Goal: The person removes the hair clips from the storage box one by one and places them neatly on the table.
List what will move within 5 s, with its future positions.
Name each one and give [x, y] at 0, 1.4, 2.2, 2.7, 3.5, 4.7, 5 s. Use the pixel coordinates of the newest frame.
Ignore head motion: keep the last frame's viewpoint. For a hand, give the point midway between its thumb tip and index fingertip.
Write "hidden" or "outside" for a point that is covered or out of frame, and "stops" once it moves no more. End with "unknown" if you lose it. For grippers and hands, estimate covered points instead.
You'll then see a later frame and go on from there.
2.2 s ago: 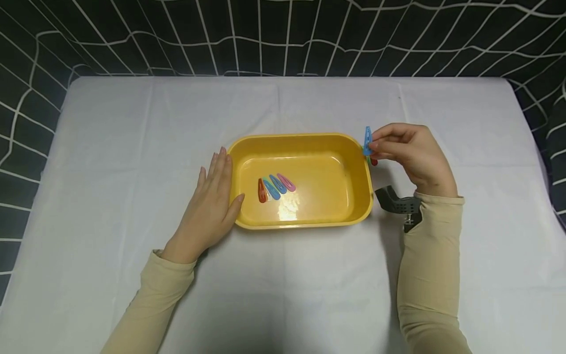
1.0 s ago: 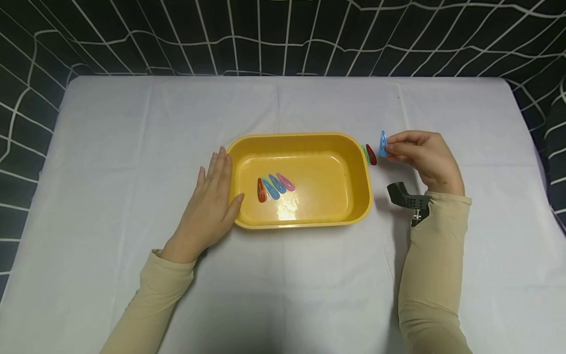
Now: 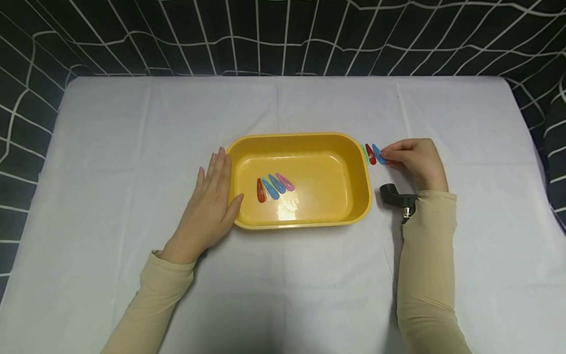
right hand: [383, 156] [382, 159] [383, 158] [383, 157] [387, 155] [380, 147] [373, 148]

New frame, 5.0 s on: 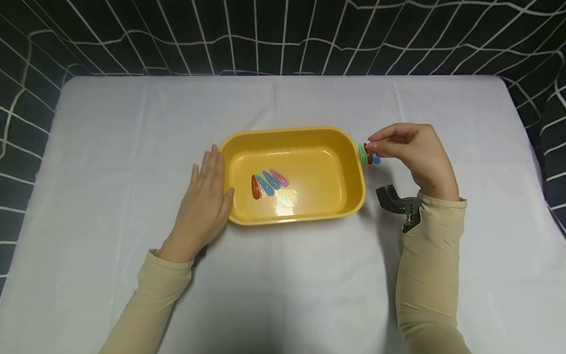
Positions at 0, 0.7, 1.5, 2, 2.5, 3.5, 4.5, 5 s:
right hand: [372, 147] [362, 151] [345, 158] [339, 159] [340, 159] [302, 154] [292, 171] [294, 178]

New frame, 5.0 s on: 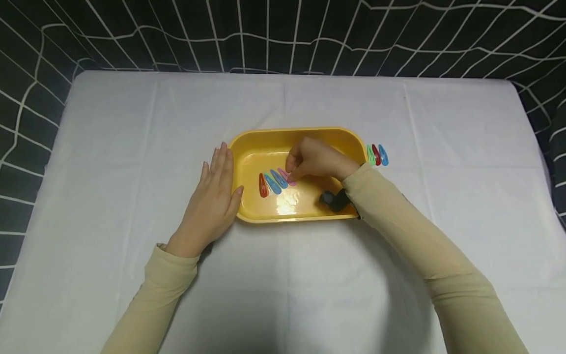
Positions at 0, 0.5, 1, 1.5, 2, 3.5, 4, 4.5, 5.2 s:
pink hair clip: [287, 177] [288, 176] [289, 176] [288, 174] [288, 173] [300, 159] [307, 157] [313, 157] [336, 147]
right hand: [302, 177] [303, 176] [304, 176] [304, 176] [303, 175] [314, 162] [320, 160] [323, 159] [345, 151]

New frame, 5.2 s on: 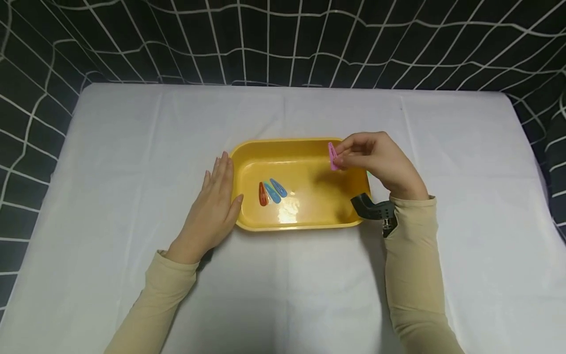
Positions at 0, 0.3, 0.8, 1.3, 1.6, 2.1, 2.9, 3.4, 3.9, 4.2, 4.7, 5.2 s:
pink hair clip: [333, 156] [339, 157] [345, 154] [358, 150] [360, 149] [361, 147] [393, 146] [399, 155] [393, 162] [390, 164] stops
right hand: [342, 160] [348, 158] [352, 158] [363, 154] [366, 155] [367, 153] [395, 150] [400, 159] [397, 164] stops

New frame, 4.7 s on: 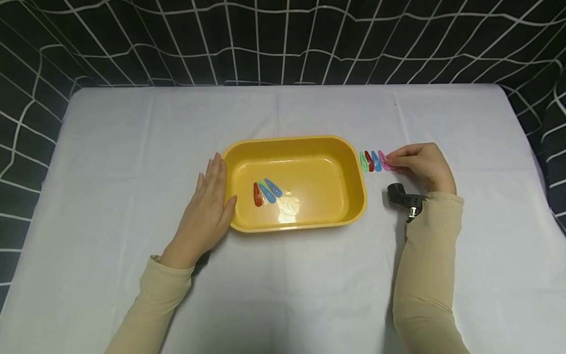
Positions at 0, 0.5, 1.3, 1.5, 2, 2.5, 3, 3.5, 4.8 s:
right hand: [388, 162] [389, 161] [397, 154] [397, 152] [397, 149] [397, 146] [395, 146] [394, 147] [317, 164]

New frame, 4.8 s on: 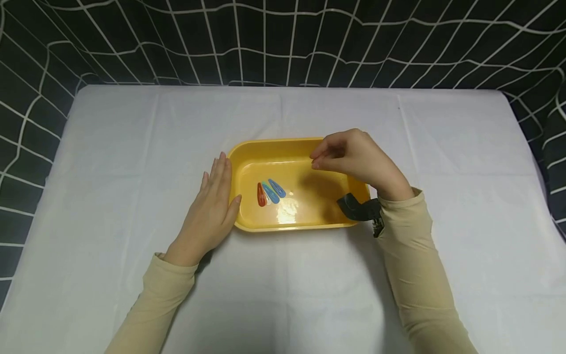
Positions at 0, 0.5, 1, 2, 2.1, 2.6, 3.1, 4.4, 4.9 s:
blue hair clip: [277, 188] [277, 188] [277, 188] [277, 188] [276, 189] [278, 188] [281, 185] [283, 175] [288, 169]
right hand: [322, 165] [300, 170] [290, 177] [291, 185] [292, 186] [293, 186] [295, 185] [297, 175] [302, 170]

